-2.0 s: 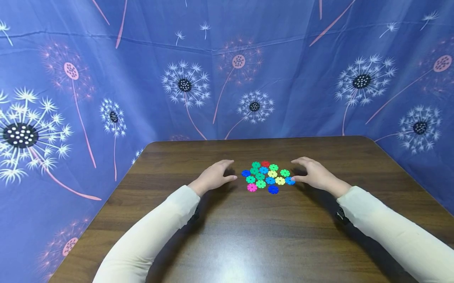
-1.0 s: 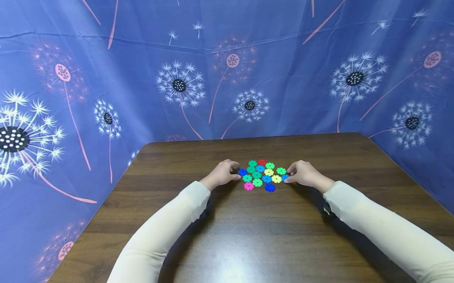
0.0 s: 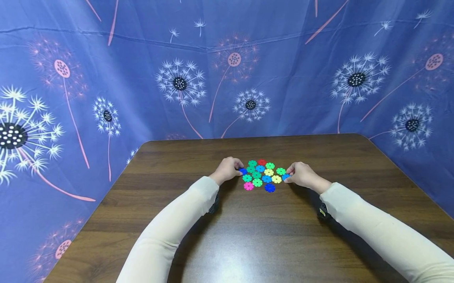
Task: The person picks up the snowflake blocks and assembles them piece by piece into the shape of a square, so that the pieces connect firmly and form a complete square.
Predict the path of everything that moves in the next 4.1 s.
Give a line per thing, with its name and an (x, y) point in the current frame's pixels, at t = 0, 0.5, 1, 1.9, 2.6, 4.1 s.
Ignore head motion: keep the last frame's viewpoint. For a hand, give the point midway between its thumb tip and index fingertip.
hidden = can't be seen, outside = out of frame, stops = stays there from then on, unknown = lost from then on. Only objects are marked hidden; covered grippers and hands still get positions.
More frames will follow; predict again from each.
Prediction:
light blue snowflake block: (286, 178) (288, 177) (288, 174) (282, 164) (273, 166) (259, 171)
right hand: (291, 178) (294, 177) (294, 174) (289, 162) (281, 164) (266, 170)

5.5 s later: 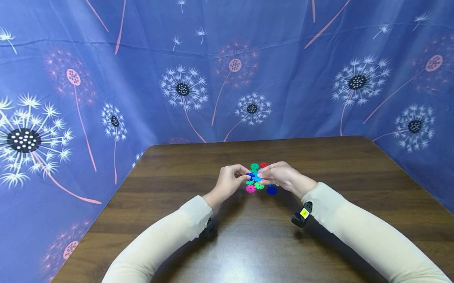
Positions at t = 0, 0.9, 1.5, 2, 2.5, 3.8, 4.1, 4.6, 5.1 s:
light green snowflake block: (283, 174) (283, 174) (283, 174) (283, 174) (283, 174) (281, 172) (276, 176) (268, 176) (267, 173)
right hand: (263, 175) (270, 169) (276, 166) (283, 166) (286, 172) (287, 172) (283, 176) (274, 176) (272, 174)

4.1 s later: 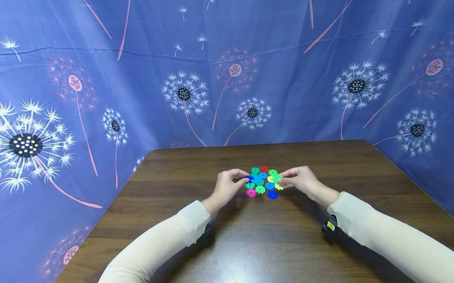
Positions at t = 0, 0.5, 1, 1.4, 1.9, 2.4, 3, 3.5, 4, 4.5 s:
dark blue snowflake block: (250, 178) (251, 178) (252, 178) (252, 178) (251, 177) (251, 178) (250, 178) (247, 178) (240, 179) (238, 180)
light blue snowflake block: (258, 180) (259, 180) (259, 179) (259, 179) (259, 179) (258, 179) (257, 179) (255, 179) (247, 180) (245, 182)
light green snowflake block: (277, 179) (269, 179) (268, 177) (267, 178) (266, 176) (265, 177) (264, 178) (262, 179) (255, 179) (253, 181)
right hand: (284, 180) (275, 179) (273, 178) (272, 180) (271, 179) (271, 180) (272, 179) (271, 179) (264, 180) (270, 171)

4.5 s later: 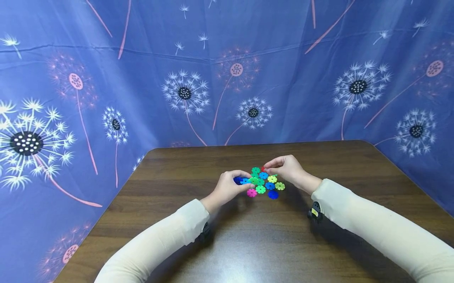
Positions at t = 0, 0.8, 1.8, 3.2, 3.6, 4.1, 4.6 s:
emerald green snowflake block: (256, 170) (256, 170) (255, 169) (257, 179) stops
right hand: (271, 171) (270, 164) (258, 169) (262, 180) stops

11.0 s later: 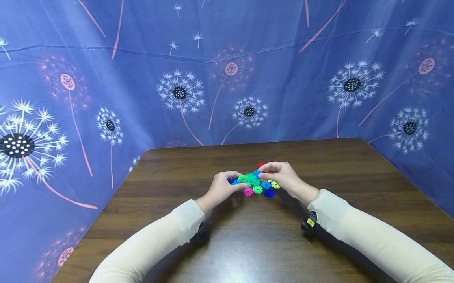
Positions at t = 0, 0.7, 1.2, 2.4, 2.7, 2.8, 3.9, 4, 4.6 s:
dark blue snowflake block: (231, 181) hidden hidden (235, 195) (235, 195) (237, 195) (240, 196) stops
light blue snowflake block: (236, 182) hidden hidden (237, 191) (237, 191) (238, 191) stops
light green snowflake block: (243, 178) (235, 180) (231, 178) (237, 184) (237, 184) (237, 184) stops
emerald green snowflake block: (250, 178) hidden hidden (239, 178) (238, 178) (239, 178) hidden hidden hidden
light blue snowflake block: (257, 175) (245, 174) stops
yellow snowflake block: (275, 185) (275, 185) (275, 185) (275, 184) (276, 183) (276, 183) (254, 175) (253, 174) (249, 175)
left hand: (251, 183) (253, 178) (249, 176) (247, 173) (245, 173) (245, 173) (247, 174) stops
right hand: (264, 174) (251, 173) (256, 168) (280, 184) (280, 185) (280, 184) (259, 175) (259, 174) (254, 175)

